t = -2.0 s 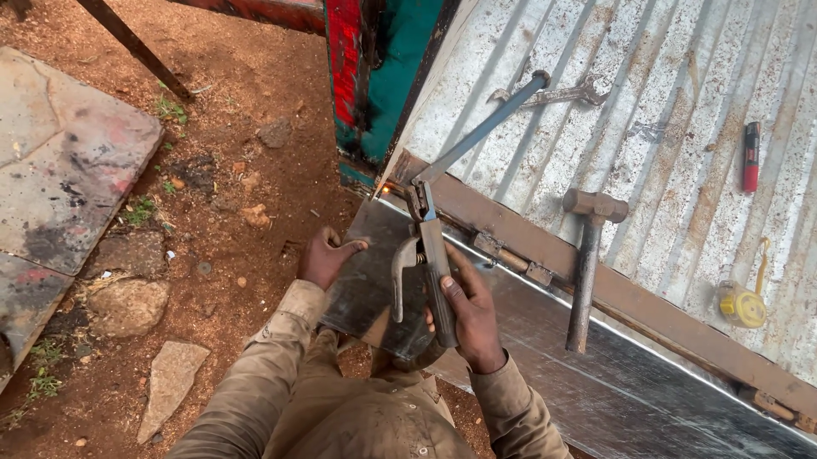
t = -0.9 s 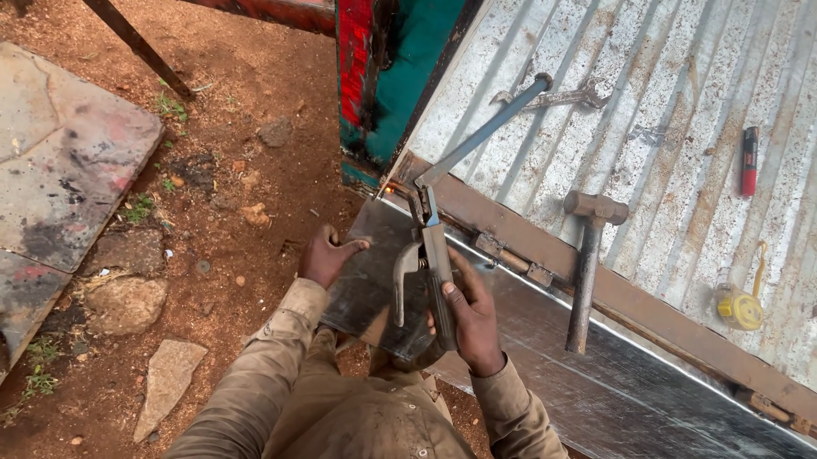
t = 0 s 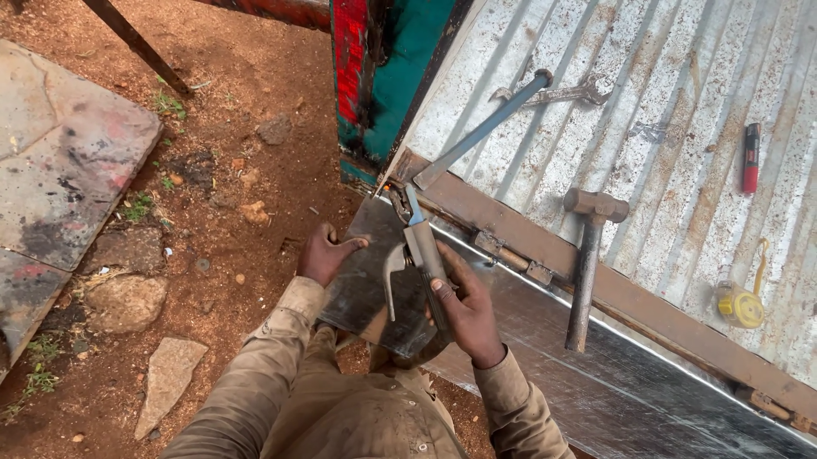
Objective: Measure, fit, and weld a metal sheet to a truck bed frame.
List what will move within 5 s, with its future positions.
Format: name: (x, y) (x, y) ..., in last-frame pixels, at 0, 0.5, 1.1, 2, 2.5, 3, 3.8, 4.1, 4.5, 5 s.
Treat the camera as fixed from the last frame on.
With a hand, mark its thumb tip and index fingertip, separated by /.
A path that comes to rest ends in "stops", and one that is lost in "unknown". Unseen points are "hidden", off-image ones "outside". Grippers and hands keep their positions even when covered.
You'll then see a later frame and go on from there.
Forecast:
welding electrode holder: (423, 255) (430, 259) (430, 261) (450, 276) (477, 307) (511, 368) (550, 401) outside (742, 445) (720, 428)
blue steel chisel: (484, 129) (484, 129) (484, 129) (484, 129) (484, 129) (484, 129) (484, 129) (484, 129) (524, 108) (520, 142)
left hand: (366, 242)/(332, 246) (365, 244)/(330, 247) (368, 242)/(334, 245) (368, 244)/(333, 245) (370, 242)/(335, 241) (372, 241)/(341, 235) (363, 258)/(340, 232) (364, 284)/(349, 253) (523, 132)/(521, 99) (558, 166)/(567, 145)
right hand: (436, 281)/(441, 243) (443, 281)/(444, 247) (440, 282)/(442, 248) (462, 299)/(464, 261) (489, 334)/(490, 294) (529, 399)/(510, 350) (568, 441)/(552, 385) outside/(754, 456) outside/(690, 405) (720, 455)/(676, 408)

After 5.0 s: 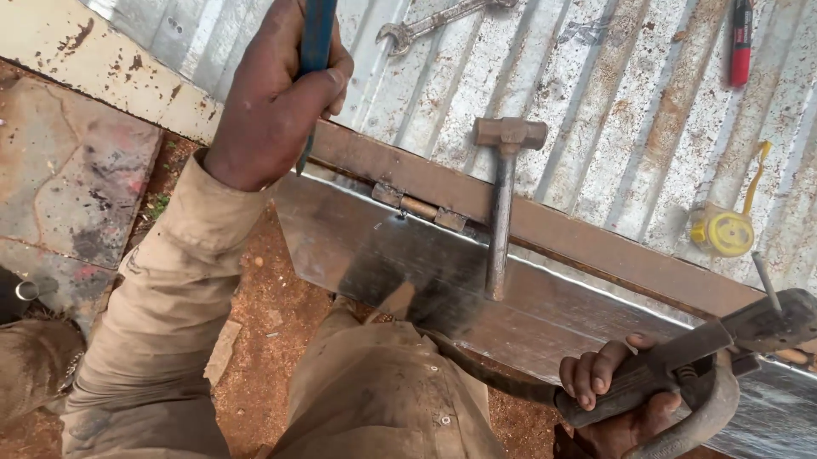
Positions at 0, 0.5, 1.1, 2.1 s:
welding electrode holder: (683, 370) (610, 321) (512, 287) (401, 305)
blue steel chisel: (315, 57) (275, 92) (314, 139) (240, 158)
left hand: (340, 74)/(340, 44) (300, 89)/(300, 98) (361, 131)/(331, 134) (280, 151)/(259, 158)
right hand: (677, 402)/(631, 348) (603, 354)/(558, 307) (508, 307)/(479, 274) (394, 324)/(401, 305)

